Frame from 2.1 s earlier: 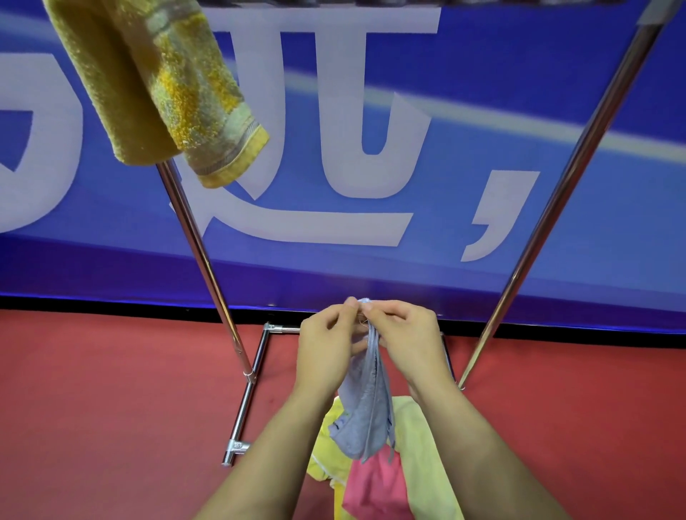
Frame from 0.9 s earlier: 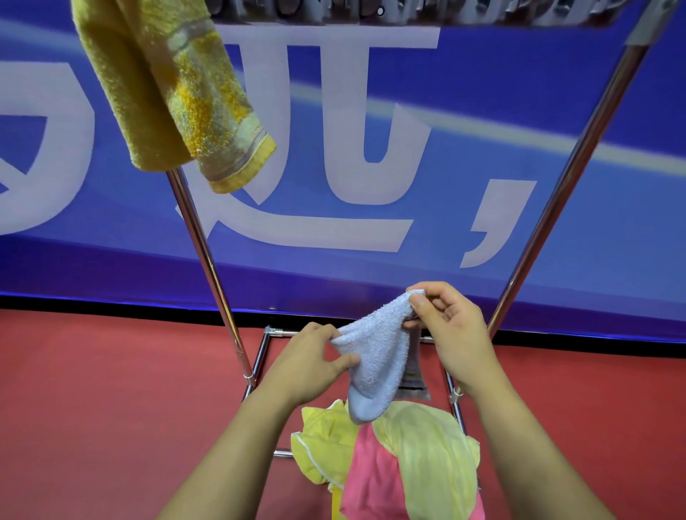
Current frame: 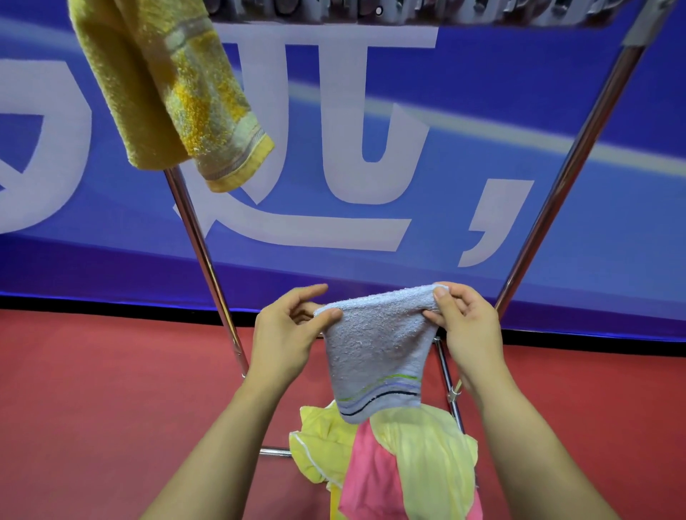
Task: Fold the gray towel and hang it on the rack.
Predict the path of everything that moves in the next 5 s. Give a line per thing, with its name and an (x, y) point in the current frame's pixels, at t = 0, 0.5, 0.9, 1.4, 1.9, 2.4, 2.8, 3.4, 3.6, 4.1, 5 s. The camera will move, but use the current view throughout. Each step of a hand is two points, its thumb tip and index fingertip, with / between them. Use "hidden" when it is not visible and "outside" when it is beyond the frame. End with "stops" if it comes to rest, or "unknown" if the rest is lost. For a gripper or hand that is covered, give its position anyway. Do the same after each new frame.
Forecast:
gray striped towel: (378, 348) (389, 353) (418, 373) (404, 361) (359, 384) (363, 391) (354, 385) (365, 373) (368, 368) (355, 364) (351, 365)
left hand: (339, 313)/(330, 295) (351, 336)/(352, 333) (381, 383)/(409, 345) (379, 389)/(390, 336) (356, 354)/(345, 316) (354, 361)/(338, 323) (333, 354)/(326, 316) (347, 326)/(333, 320) (353, 327)/(338, 327) (347, 314)/(337, 298) (361, 309)/(366, 296)
right hand: (439, 288)/(433, 287) (444, 291)/(440, 290) (444, 298)/(437, 297) (429, 301)/(423, 304) (371, 331)/(366, 330) (359, 340)/(349, 336) (346, 356)/(351, 333) (375, 322)/(373, 316) (384, 313)/(383, 308) (382, 305)/(377, 297) (361, 327)/(363, 287)

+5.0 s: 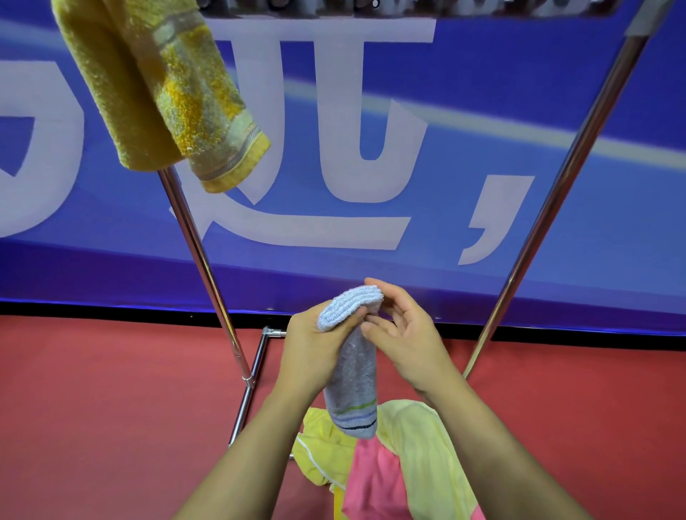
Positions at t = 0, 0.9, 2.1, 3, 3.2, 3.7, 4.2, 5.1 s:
gray striped towel: (353, 367) (358, 345) (353, 386) (395, 380) (394, 373) (385, 372) (380, 387) (385, 355)
left hand: (363, 310)/(367, 296) (360, 276)/(361, 278) (306, 295)/(302, 300) (359, 304)/(402, 332) (401, 336)/(406, 336) (392, 350)/(392, 342) (398, 363)/(402, 353) (405, 370)/(393, 339)
right hand: (363, 328)/(364, 287) (337, 398)/(346, 399) (352, 375)/(353, 320) (397, 327)/(394, 293) (401, 323)/(397, 290) (393, 320)/(393, 291) (391, 329)/(383, 323) (417, 298)/(431, 290)

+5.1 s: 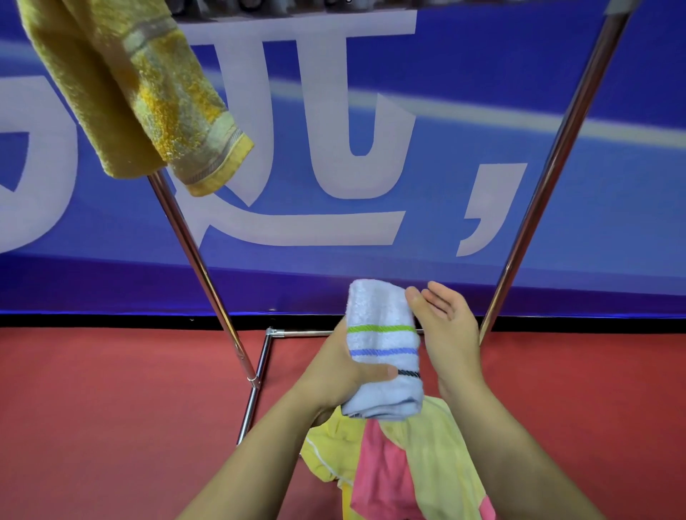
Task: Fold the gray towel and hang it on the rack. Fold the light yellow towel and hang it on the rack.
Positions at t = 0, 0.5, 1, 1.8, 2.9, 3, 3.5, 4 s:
gray striped towel: (383, 350) (366, 302) (363, 291) (261, 63) (264, 102) (262, 101) (266, 107) (237, 112)
left hand: (399, 364)/(387, 333) (390, 368)/(375, 282) (358, 296)/(351, 261) outside (171, 38)/(212, 44) (191, 44)/(229, 44) (259, 135)/(280, 146) (350, 332)/(338, 320)
right hand: (409, 291)/(424, 283) (364, 307)/(361, 298) (368, 293)/(359, 315) outside (243, 35)/(231, 35) (230, 56)/(223, 48) (280, 135)/(285, 114) (375, 338)/(376, 320)

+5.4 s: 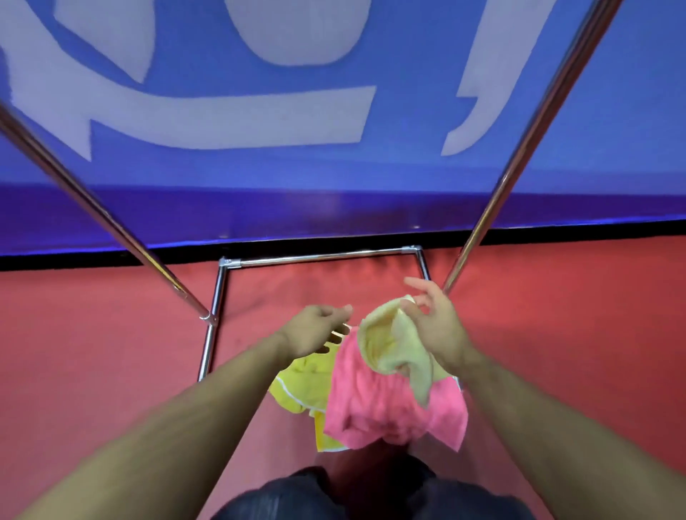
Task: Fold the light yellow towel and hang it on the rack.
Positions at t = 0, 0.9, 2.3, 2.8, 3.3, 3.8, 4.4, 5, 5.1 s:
left hand: (350, 308)/(350, 327) (175, 124)/(280, 168) outside/(234, 124) (172, 260)/(383, 292) (91, 233)/(207, 220) outside outside/(35, 126) outside outside
right hand: (401, 305)/(401, 284) (379, 483)/(357, 264) (259, 180)/(111, 119) unknown

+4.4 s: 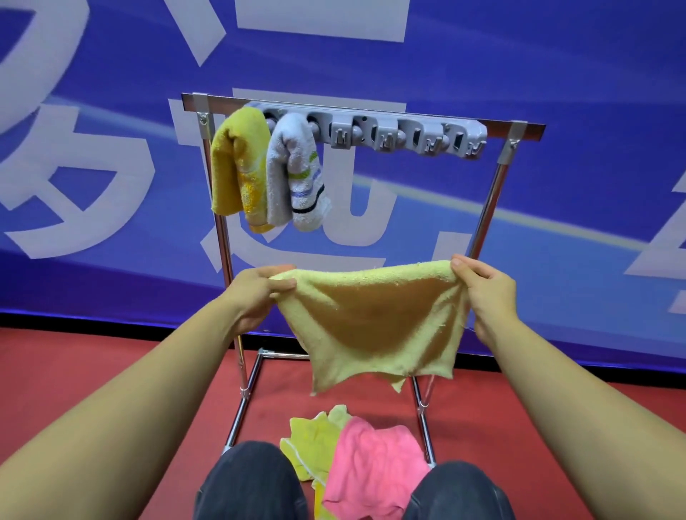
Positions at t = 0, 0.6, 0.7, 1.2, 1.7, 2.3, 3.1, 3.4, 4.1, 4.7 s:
light yellow towel: (373, 319) (362, 288) (359, 291) (352, 309) (352, 323) (352, 316) (349, 357) (353, 391) (358, 373) (362, 373)
left hand: (295, 286)/(298, 276) (271, 256)/(276, 246) (270, 256)/(274, 246) (272, 261)/(272, 252) (269, 277)/(267, 275) (261, 258)/(256, 269) (284, 315)/(283, 320) (304, 339)/(305, 341) (358, 333)/(359, 333) (355, 325)/(370, 329)
right hand: (455, 260)/(455, 255) (455, 261)/(455, 254) (450, 270)/(452, 257) (449, 279)/(453, 268) (444, 306)/(446, 309) (447, 287)/(453, 293) (412, 325)/(412, 326) (396, 346)/(393, 351) (366, 333)/(364, 334) (375, 328)/(374, 325)

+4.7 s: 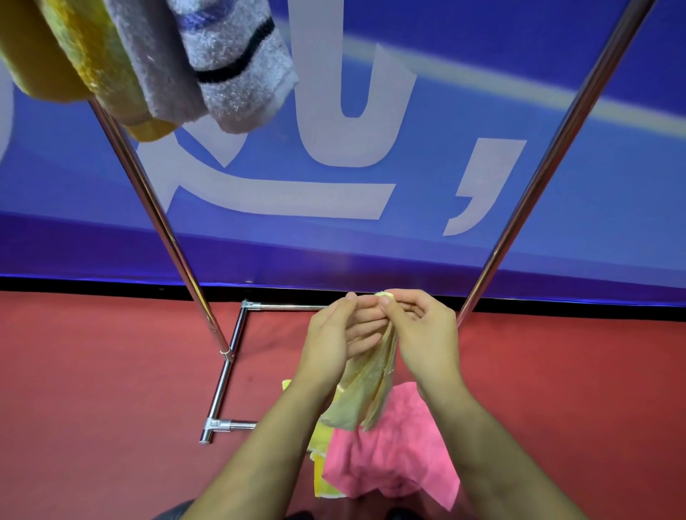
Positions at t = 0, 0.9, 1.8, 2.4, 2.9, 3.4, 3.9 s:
light yellow towel: (368, 373) (390, 359) (380, 346) (381, 339) (397, 366) (405, 371) (368, 388)
left hand: (354, 298)/(379, 302) (375, 355)/(368, 341) (350, 316)/(332, 325) (338, 301)/(334, 292) (362, 357)/(385, 323) (378, 394)/(393, 336) (372, 358)/(370, 329)
right hand: (386, 300)/(385, 296) (410, 289)/(407, 285) (445, 288)/(440, 288) (450, 280)/(446, 278) (445, 292)/(439, 290) (429, 301)/(424, 302) (384, 337)/(382, 333)

